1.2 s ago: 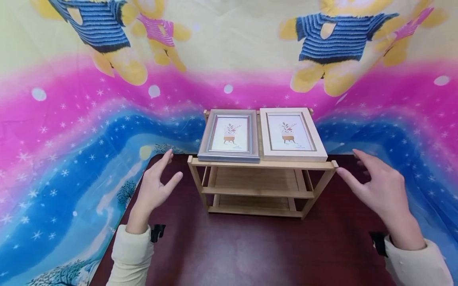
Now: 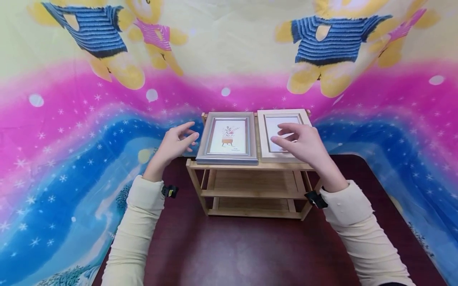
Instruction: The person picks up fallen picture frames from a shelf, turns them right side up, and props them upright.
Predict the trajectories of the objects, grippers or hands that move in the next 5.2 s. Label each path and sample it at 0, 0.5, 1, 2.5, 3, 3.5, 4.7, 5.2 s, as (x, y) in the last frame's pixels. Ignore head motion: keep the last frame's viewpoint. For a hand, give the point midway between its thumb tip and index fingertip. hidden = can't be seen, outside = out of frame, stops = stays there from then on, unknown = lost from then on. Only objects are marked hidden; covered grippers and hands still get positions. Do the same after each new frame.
silver-gray picture frame: (228, 137) (228, 137) (228, 137) (224, 132) (224, 130) (224, 128) (225, 115) (225, 112)
right hand: (277, 133) (258, 146) (253, 150) (251, 141) (253, 125) (253, 127) (256, 118) (260, 116)

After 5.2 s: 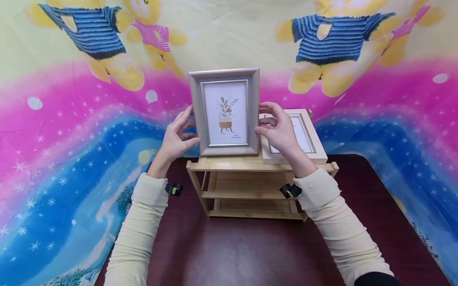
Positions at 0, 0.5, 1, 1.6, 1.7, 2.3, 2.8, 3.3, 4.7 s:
left hand: (199, 121) (195, 120) (198, 124) (197, 126) (197, 126) (198, 129) (200, 129) (203, 127) (216, 127)
right hand: (260, 116) (260, 117) (260, 115) (257, 89) (255, 83) (241, 83) (237, 81) (236, 80) (234, 79)

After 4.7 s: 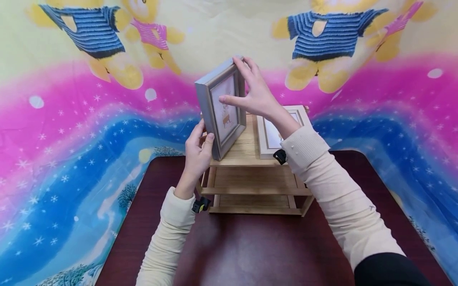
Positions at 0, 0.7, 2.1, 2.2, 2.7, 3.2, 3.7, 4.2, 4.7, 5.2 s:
silver-gray picture frame: (225, 109) (226, 109) (228, 109) (228, 109) (230, 109) (232, 110) (235, 110) (236, 110) (232, 110) (223, 111)
left hand: (213, 123) (218, 124) (219, 128) (219, 128) (224, 126) (228, 127) (230, 127) (230, 127) (221, 129) (208, 129)
right hand: (230, 76) (229, 76) (223, 81) (224, 81) (227, 81) (228, 82) (235, 85) (235, 88) (228, 89) (212, 91)

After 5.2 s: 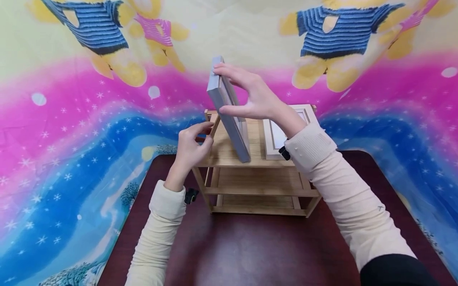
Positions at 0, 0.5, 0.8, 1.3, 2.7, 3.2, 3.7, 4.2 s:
left hand: (214, 129) (212, 129) (212, 129) (223, 136) (226, 134) (223, 134) stops
right hand: (219, 89) (211, 93) (211, 94) (211, 93) (205, 91) (204, 88) (201, 86) (213, 83)

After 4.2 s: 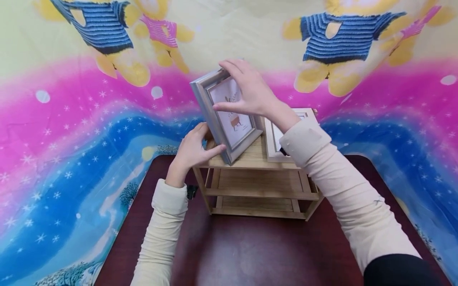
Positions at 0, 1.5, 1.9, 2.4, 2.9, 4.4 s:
left hand: (223, 135) (220, 132) (217, 129) (207, 123) (205, 120) (207, 138)
right hand: (218, 84) (243, 75) (248, 75) (253, 75) (257, 76) (291, 98)

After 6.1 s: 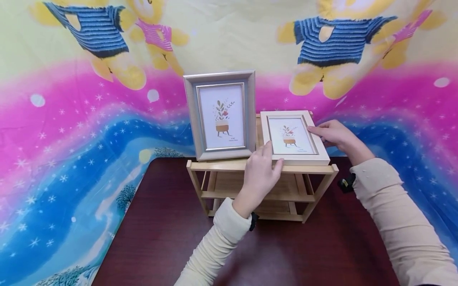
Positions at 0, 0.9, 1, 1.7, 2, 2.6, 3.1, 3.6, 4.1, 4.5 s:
cream picture frame: (291, 137) (298, 129) (298, 127) (303, 118) (304, 117) (306, 118) stops
left hand: (279, 149) (282, 149) (282, 149) (279, 147) (278, 145) (275, 125) (278, 129) (280, 134) (283, 136) (283, 137)
right hand: (312, 130) (322, 120) (324, 119) (331, 111) (334, 111) (336, 113) (334, 109) (332, 107) (333, 103) (351, 79)

